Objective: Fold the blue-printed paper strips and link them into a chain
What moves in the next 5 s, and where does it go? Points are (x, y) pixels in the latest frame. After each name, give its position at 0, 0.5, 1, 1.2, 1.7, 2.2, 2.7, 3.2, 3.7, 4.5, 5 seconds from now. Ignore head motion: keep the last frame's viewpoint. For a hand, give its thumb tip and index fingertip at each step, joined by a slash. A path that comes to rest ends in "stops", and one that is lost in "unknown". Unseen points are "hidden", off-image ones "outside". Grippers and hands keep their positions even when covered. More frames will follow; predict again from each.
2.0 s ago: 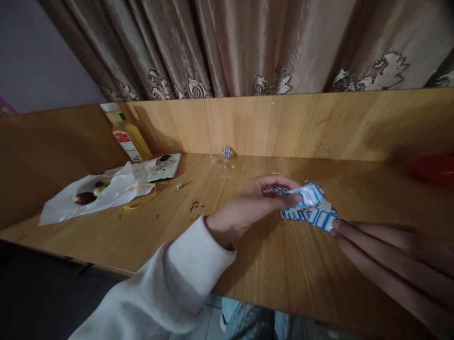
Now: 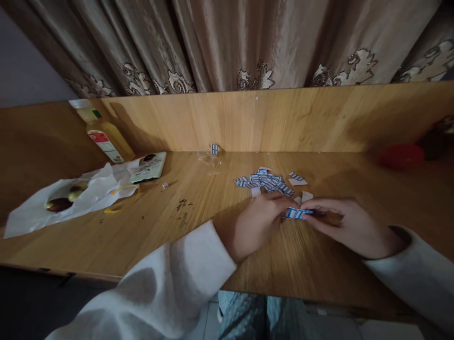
blue-printed paper strip chain: (297, 213) (302, 216) (309, 214) (307, 217) (308, 216) (307, 215) (304, 212) (309, 217) (309, 214) (289, 183) (285, 197)
left hand: (290, 212)/(303, 214) (289, 215)/(301, 215) (285, 193)/(285, 192) (250, 171)/(251, 174) (245, 173)/(247, 174) (248, 181)/(250, 172) (296, 212)/(289, 208) (300, 217)/(301, 211) (297, 211)/(303, 213) (280, 187)/(280, 187) (295, 201)/(292, 199)
right hand: (305, 217)/(298, 213) (304, 219)/(296, 214) (309, 217)/(302, 215) (308, 219)/(302, 216) (308, 219)/(299, 216) (308, 219)/(299, 216) (307, 218)/(299, 216) (309, 227)/(294, 217) (318, 212)/(310, 207) (298, 179)/(294, 175) (300, 188)/(301, 187)

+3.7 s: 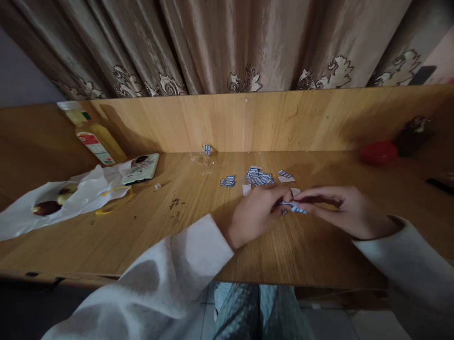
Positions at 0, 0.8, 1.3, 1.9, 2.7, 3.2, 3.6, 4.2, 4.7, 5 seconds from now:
blue-printed paper strip chain: (294, 208) (276, 180) (272, 193) (281, 198) (279, 195) stops
left hand: (284, 206)/(289, 207) (268, 184)/(267, 184) (282, 196)/(278, 195) (273, 199)/(279, 196) (274, 198)/(279, 198) (278, 195)/(282, 197) (280, 199)/(278, 199) (279, 198)/(278, 189) (276, 186)/(273, 187) (277, 191)/(276, 191)
right hand: (302, 205)/(296, 201) (287, 177)/(283, 173) (288, 184)/(288, 184) (282, 195)/(283, 202) (281, 200)/(276, 196) (281, 201)/(278, 194) (281, 202)/(278, 196) (281, 202)/(278, 195) (280, 203)/(276, 194) (281, 197)/(281, 190)

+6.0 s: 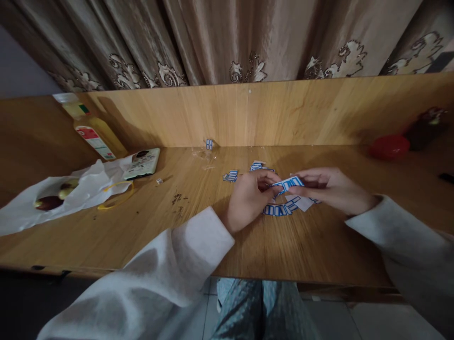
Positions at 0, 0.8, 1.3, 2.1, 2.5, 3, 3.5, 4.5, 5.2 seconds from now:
blue-printed paper strip chain: (288, 184) (290, 185) (293, 181) (294, 183) (288, 183) (291, 177) (289, 178) (291, 179) (278, 176)
left hand: (282, 190)/(285, 186) (288, 189)/(284, 190) (286, 181)/(283, 186) (270, 175)/(270, 178) (283, 181)/(281, 183) (294, 183)/(286, 187) (294, 185)/(287, 188) (294, 185)/(287, 190) (285, 183)/(280, 184)
right hand: (290, 194)/(286, 188) (292, 191)/(291, 183) (294, 188)/(294, 183) (295, 188)/(296, 184) (292, 191)/(294, 182) (292, 188)/(294, 180) (294, 190)/(294, 184) (294, 190)/(294, 183) (302, 185)/(297, 170)

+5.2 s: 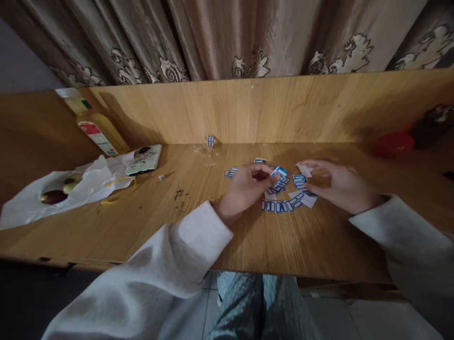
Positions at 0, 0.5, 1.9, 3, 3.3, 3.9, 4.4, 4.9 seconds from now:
blue-printed paper strip chain: (280, 172) (296, 179) (318, 178) (315, 171) (312, 170) (322, 167) (319, 171) (311, 174)
left hand: (287, 179)/(282, 180) (304, 182)/(285, 183) (300, 191)/(301, 192) (321, 181)/(312, 163) (329, 180)/(315, 174) (297, 186)/(289, 182) (291, 175)/(295, 175) (321, 176)/(310, 171)
right hand: (304, 182)/(300, 167) (300, 182)/(296, 176) (320, 175)/(315, 169) (322, 173)/(315, 165) (320, 174)/(314, 166) (330, 167)/(325, 157) (326, 170)/(319, 161) (317, 176)/(309, 167)

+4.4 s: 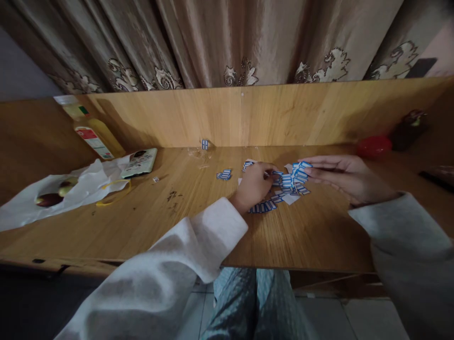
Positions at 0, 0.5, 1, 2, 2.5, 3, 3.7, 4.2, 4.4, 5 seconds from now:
blue-printed paper strip chain: (300, 173) (293, 175) (295, 174) (305, 174) (306, 174) (300, 172) (304, 171) (303, 174) (298, 190) (298, 196)
left hand: (277, 177)/(282, 176) (301, 177)/(292, 173) (301, 177)/(281, 172) (278, 191)/(277, 191) (304, 186)/(301, 182) (295, 174)/(282, 151) (307, 175)/(304, 177) (306, 183)/(305, 184) (295, 191)/(299, 192) (291, 195)/(300, 194)
right hand: (306, 172)/(300, 163) (299, 178)/(293, 169) (300, 183)/(294, 173) (307, 180)/(306, 170) (309, 179)/(304, 171) (309, 180)/(307, 171) (304, 181)/(314, 153) (303, 183)/(302, 165) (303, 195)/(296, 182) (302, 201)/(296, 191)

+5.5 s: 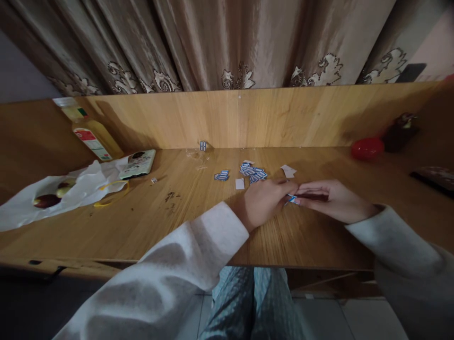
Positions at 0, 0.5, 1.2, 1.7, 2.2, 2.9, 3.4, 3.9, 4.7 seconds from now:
blue-printed paper strip chain: (292, 198) (293, 196) (220, 180) (165, 203) stops
bunch of blue-printed paper pieces: hidden hidden (278, 188) (278, 188) (278, 188) (279, 185) (273, 183) (272, 190) (270, 178)
left hand: (287, 197)/(292, 198) (289, 198)/(293, 196) (223, 183)/(220, 181) (163, 206)/(165, 199) (208, 198)/(211, 197) (254, 195)/(257, 194) (268, 189)/(270, 177) (256, 193)/(266, 187) (263, 186)/(258, 187)
right hand: (295, 203)/(291, 198) (294, 202)/(290, 194) (309, 191)/(305, 188) (306, 199)/(303, 198) (314, 192)/(311, 186) (281, 188)/(281, 182) (271, 188)/(271, 176) (266, 193)/(264, 183) (267, 188)/(267, 176)

